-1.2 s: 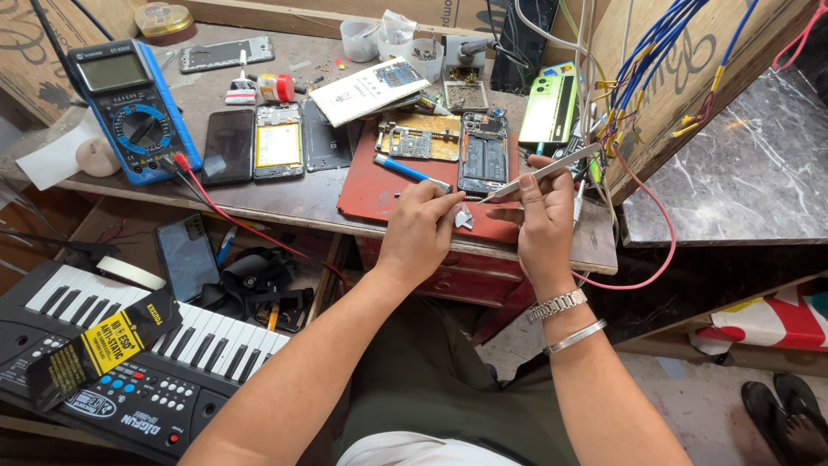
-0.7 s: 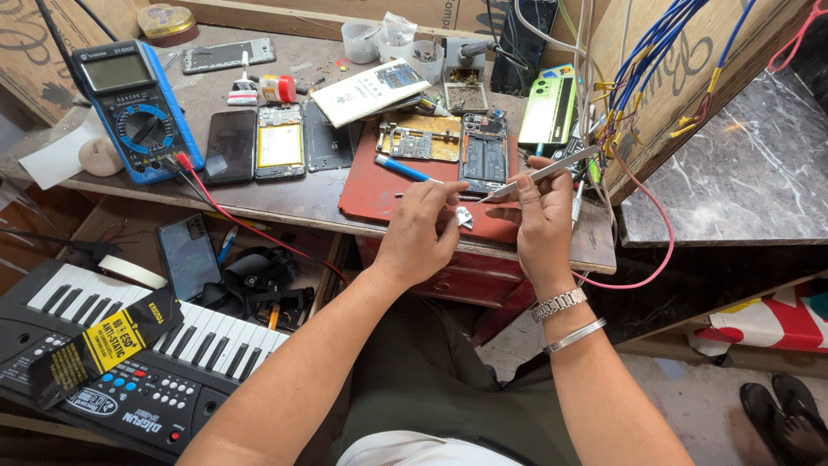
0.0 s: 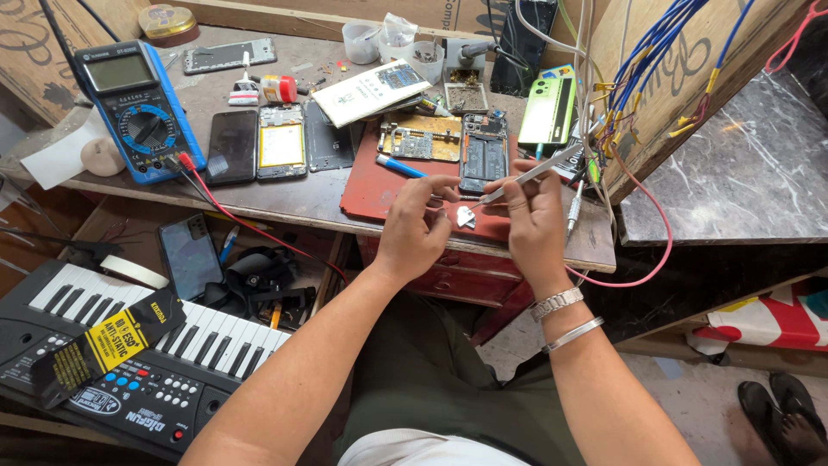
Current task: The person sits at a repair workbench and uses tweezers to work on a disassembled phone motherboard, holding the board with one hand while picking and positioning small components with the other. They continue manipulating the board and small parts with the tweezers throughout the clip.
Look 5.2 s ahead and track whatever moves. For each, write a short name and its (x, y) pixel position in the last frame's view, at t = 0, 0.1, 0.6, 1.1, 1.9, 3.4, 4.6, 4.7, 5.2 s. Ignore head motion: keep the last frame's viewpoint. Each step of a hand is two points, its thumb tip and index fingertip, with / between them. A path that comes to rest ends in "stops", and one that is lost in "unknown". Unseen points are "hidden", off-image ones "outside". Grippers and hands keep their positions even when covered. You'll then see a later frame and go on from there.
metal tweezers: (532, 173) (523, 177) (505, 180) (513, 185) (514, 176) (527, 191) (519, 193) (515, 196) (482, 183)
right hand: (511, 183)/(515, 167) (500, 190)/(506, 173) (485, 198)/(484, 191) (495, 193)/(493, 190) (486, 192)/(486, 188) (505, 195)/(501, 189) (490, 199)/(493, 196) (485, 202)/(488, 198) (470, 196)/(473, 192)

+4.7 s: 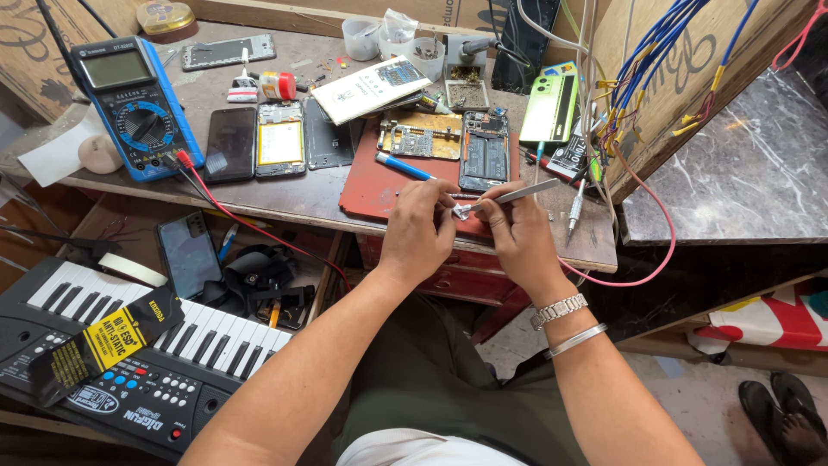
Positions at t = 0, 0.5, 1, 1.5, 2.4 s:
metal tweezers: (516, 195) (482, 182) (536, 174) stops
left hand: (445, 212)/(453, 192) (447, 209)/(452, 187) (455, 210)/(459, 186) (463, 211)/(468, 192) (462, 206)/(461, 201)
right hand: (486, 201)/(489, 198) (470, 196)/(474, 192) (517, 177)/(512, 178) stops

